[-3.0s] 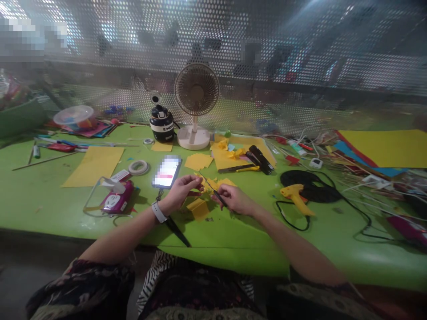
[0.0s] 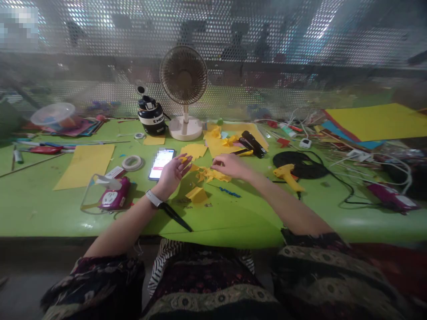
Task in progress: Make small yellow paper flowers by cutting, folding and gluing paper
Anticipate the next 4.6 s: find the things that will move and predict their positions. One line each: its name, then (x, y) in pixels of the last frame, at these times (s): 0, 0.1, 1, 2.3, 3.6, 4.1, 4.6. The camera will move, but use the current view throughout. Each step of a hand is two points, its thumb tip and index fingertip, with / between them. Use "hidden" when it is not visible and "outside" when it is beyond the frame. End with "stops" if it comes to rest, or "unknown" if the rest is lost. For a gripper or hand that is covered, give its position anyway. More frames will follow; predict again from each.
small yellow paper petal cutout: (186, 160) (186, 160) (194, 162) (198, 172) (195, 164) (191, 165) (195, 162)
left hand: (182, 160)/(185, 154) (183, 161)/(185, 155) (192, 166)/(190, 155) (201, 174)/(199, 171) (192, 164)/(188, 166) (191, 163)/(185, 156) (194, 167)/(192, 162)
right hand: (211, 167)/(213, 168) (206, 166)/(208, 167) (201, 160)/(200, 161) (200, 165)/(197, 165) (190, 171)/(189, 173) (193, 171)/(194, 174) (200, 164)/(204, 166)

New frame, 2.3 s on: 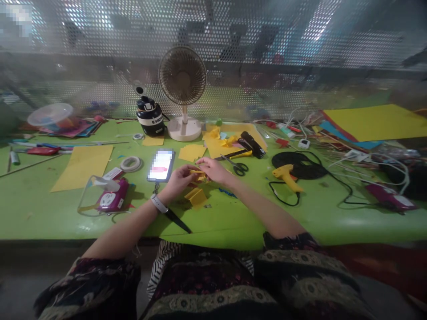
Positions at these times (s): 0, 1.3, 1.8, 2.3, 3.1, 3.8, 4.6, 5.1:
small yellow paper petal cutout: (197, 172) (194, 164) (189, 166) (194, 162) (195, 163) stops
left hand: (200, 174)/(198, 171) (191, 164)/(187, 167) (190, 164)/(184, 156) (193, 167)/(191, 163) (190, 164)/(186, 161) (194, 167)/(192, 166) (195, 167)/(194, 169) (196, 168)/(194, 169)
right hand: (199, 166)/(196, 166) (189, 172)/(188, 174) (192, 172)/(193, 174) (198, 165)/(203, 167) (198, 168)/(197, 159) stops

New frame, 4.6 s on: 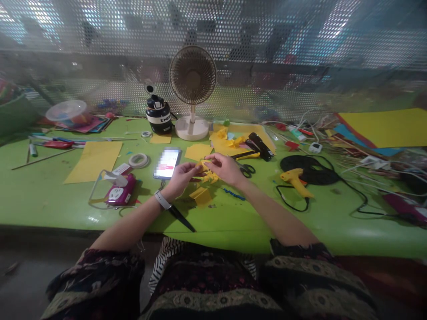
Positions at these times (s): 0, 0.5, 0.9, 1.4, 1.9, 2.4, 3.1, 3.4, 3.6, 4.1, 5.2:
small yellow paper petal cutout: (204, 165) (204, 165) (203, 166) (203, 165) (204, 165) (205, 167) (205, 166) (204, 164) (204, 164) (220, 225) (207, 190)
black stapler: (260, 146) (260, 146) (260, 146) (260, 146) (260, 146) (260, 146) (258, 142) (256, 140) (260, 134) (242, 202) (227, 195)
left hand: (201, 167)/(200, 168) (202, 167)/(200, 168) (202, 168)/(200, 169) (203, 168)/(200, 169) (202, 167)/(199, 169) (201, 168)/(198, 170) (200, 168)/(197, 169) (199, 166)/(196, 168) (199, 166)/(196, 167) (215, 216)/(213, 217) (208, 189)/(205, 190)
right hand: (204, 164)/(205, 161) (205, 165)/(205, 161) (206, 163)/(205, 161) (206, 164)/(204, 161) (207, 162)/(206, 159) (255, 156)/(254, 155) (257, 147)/(261, 141) (256, 148)/(260, 142) (260, 141)/(264, 135) (245, 205)/(234, 195) (232, 197)/(222, 187)

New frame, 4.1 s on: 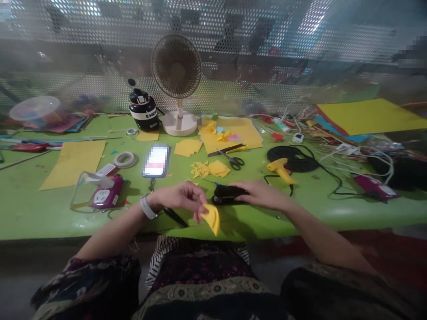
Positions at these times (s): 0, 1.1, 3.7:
small yellow paper petal cutout: (211, 218) (199, 185) (199, 186)
black stapler: (230, 193) (217, 187) (215, 187)
left hand: (206, 209)/(205, 210) (199, 184)/(196, 185) (201, 189)/(197, 189)
right hand: (236, 197)/(225, 188) (223, 190)/(213, 181) (192, 168)/(193, 168)

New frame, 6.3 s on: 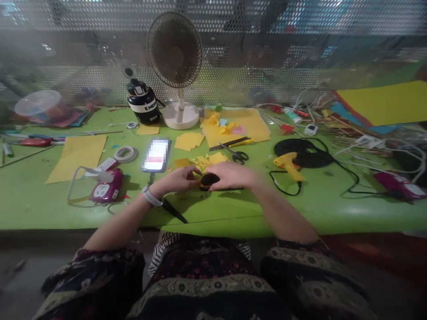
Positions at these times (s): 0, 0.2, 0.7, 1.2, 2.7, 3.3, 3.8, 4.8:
small yellow paper petal cutout: (198, 179) (198, 178) (198, 174) (199, 160) (197, 159) (197, 160) (198, 160) (195, 163)
left hand: (202, 184)/(201, 178) (203, 186)/(202, 180) (200, 182)/(199, 176) (196, 165)/(197, 162) (194, 158)/(193, 154) (195, 159)/(194, 155) (196, 160)/(195, 156) (200, 169)/(197, 152)
right hand: (210, 189)/(208, 182) (210, 186)/(209, 182) (210, 187)/(209, 182) (201, 157)/(208, 157) (202, 159)/(203, 161) (204, 160)/(203, 160) (202, 163)/(202, 161) (199, 163)/(197, 164)

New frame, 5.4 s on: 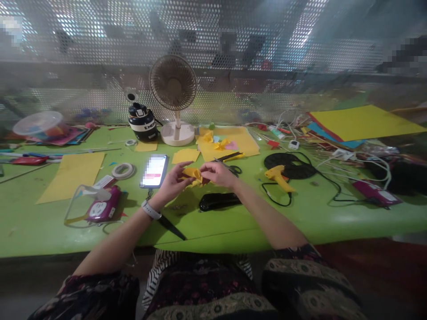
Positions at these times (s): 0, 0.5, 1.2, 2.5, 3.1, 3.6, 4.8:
left hand: (195, 179)/(192, 163) (192, 176)/(189, 162) (192, 177)/(194, 170) (190, 175)/(192, 169) (191, 177)/(193, 169) (191, 175)/(190, 166) (186, 169)/(189, 164)
right hand: (200, 175)/(199, 176) (199, 176)/(200, 176) (192, 179)/(192, 180) (199, 174)/(197, 173) (198, 175)/(196, 167) (198, 172)/(191, 170) (198, 169)/(194, 167)

